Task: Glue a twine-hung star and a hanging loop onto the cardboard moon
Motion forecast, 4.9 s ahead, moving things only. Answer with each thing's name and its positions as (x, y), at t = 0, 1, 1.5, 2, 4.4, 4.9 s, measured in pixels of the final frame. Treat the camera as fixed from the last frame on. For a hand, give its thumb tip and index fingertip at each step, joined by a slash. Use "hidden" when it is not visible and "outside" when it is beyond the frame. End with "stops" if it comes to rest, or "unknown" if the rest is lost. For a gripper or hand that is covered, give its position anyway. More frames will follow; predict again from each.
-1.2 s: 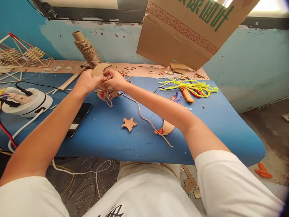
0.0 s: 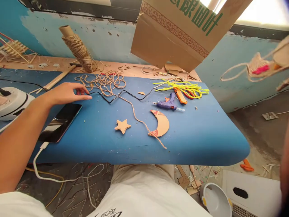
cardboard star: (122, 126) (122, 126) (127, 128) (135, 126) stops
red and yellow scissors: (188, 92) (188, 92) (188, 92) hidden (190, 94) (195, 97)
long tangled twine: (107, 84) (107, 84) (107, 84) (111, 84) (114, 83) (114, 83)
purple glue gun: (168, 104) (168, 104) (168, 104) (170, 106) (161, 101) (161, 101)
left hand: (93, 98)/(88, 95) (125, 120)/(118, 116) (125, 133)/(124, 125) (134, 132)/(144, 124) (134, 61)/(131, 74) (134, 59)/(131, 73)

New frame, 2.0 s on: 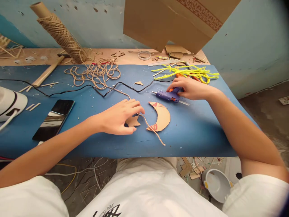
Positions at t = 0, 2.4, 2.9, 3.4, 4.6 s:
red and yellow scissors: hidden (195, 80) (201, 82) (212, 88) (150, 84)
long tangled twine: (100, 74) (102, 73) (102, 73) (100, 75) (99, 84)
purple glue gun: (169, 96) (161, 91) stops
left hand: (132, 127)/(142, 117) (117, 36)/(118, 58) (117, 33)/(118, 56) (126, 45)/(133, 51) (134, 59)/(134, 67)
right hand: (177, 94)/(167, 94) (194, 78)/(201, 78) unknown

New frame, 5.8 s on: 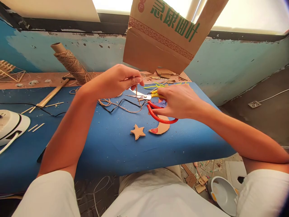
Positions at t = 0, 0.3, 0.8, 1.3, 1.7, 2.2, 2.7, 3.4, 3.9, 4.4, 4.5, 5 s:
twine-covered cardboard moon: (163, 127) (163, 127) (163, 127) (163, 127) (172, 118) (158, 124) (158, 124) (158, 124) (158, 124) (156, 124) (158, 126) (153, 119)
cardboard star: (138, 132) (138, 132) (138, 132) (138, 132) (133, 127) (133, 131) (142, 135) (137, 150) (138, 146) (140, 127) stops
red and yellow scissors: (155, 101) (154, 101) (190, 91) (201, 105) stops
long tangled twine: (111, 104) (110, 103) (105, 93) stops
short piece of twine: hidden hidden (130, 65) (137, 119) (129, 120) (133, 122) (146, 126) (156, 126) hidden hidden hidden (166, 115)
left hand: (140, 79)/(141, 89) (143, 77)/(140, 87) (129, 61)/(136, 63) (139, 139)/(137, 123) (133, 131)/(133, 119) (128, 133)/(136, 130) (144, 135)/(149, 134) (141, 132)/(141, 129) (136, 148)/(142, 141) (142, 120)/(140, 118) (143, 119)/(140, 118) (145, 111)/(138, 110)
right hand: (152, 108)/(164, 103) (151, 109)/(167, 103) (184, 93)/(197, 96) (169, 134)/(160, 119) (174, 107)/(176, 116) (154, 110)/(153, 111) (145, 127)/(146, 127) (157, 118)/(155, 120) (159, 115)/(155, 116) (158, 117)/(152, 112) (159, 118)/(153, 114) (159, 112)/(158, 113)

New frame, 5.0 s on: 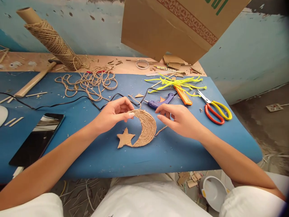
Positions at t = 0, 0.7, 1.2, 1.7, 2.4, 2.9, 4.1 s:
twine-covered cardboard moon: (148, 128) (148, 128) (148, 128) (148, 128) (147, 133) (149, 134) (145, 135)
left hand: (138, 116)/(131, 112) (137, 116)/(134, 116) (138, 116)/(133, 116) (138, 116)/(134, 115) (140, 118)/(136, 117) (141, 120)/(139, 119) (144, 122)/(141, 124)
right hand: (158, 116)/(157, 117) (153, 121)/(147, 110) (155, 123)/(147, 112) (154, 122)/(145, 113) (149, 118)/(150, 115) (152, 115)/(152, 122) (151, 117)/(151, 124)

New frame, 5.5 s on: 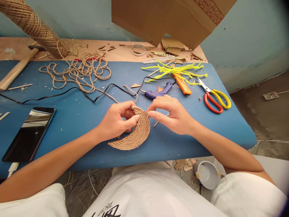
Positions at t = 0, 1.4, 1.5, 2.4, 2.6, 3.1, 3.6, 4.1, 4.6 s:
twine-covered cardboard moon: (140, 133) (138, 131) (138, 131) (138, 131) (138, 131) (138, 130) (137, 129) (137, 127) (137, 126)
left hand: (142, 120)/(136, 118) (144, 118)/(137, 114) (143, 118)/(137, 114) (143, 118)/(137, 115) (144, 118)/(137, 115) (144, 117)/(137, 115) (145, 116)/(137, 113) stops
right hand: (146, 113)/(148, 118) (157, 98)/(158, 102) (156, 100)/(157, 105) (157, 105)/(159, 104) (157, 104)/(157, 103) (160, 105)/(161, 106) (164, 94)/(170, 106) (179, 77)/(183, 91) (181, 82)/(180, 88)

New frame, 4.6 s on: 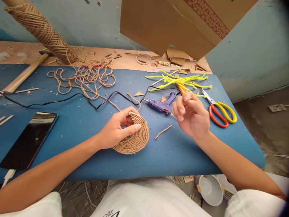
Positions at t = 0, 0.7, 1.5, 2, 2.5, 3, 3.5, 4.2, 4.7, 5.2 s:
twine-covered cardboard moon: (138, 140) (140, 150) (139, 148) (139, 148) (139, 148) (140, 155) (140, 160) (139, 156) (140, 152) (142, 144)
left hand: (146, 129)/(138, 123) (150, 140)/(143, 131) (146, 134)/(139, 129) (148, 135)/(139, 128) (148, 134)/(141, 131) (149, 140)/(144, 136) (151, 146)/(145, 141) (151, 143)/(144, 138) (147, 136)/(139, 131) (146, 130)/(132, 123)
right hand: (186, 98)/(185, 102) (150, 129)/(154, 135) (175, 100)/(188, 115) (159, 114)/(170, 123) (225, 97)/(201, 103) (150, 138)/(152, 138) (152, 137)/(157, 144) (150, 138)/(154, 140) (203, 86)/(210, 102) (193, 100)/(195, 98)

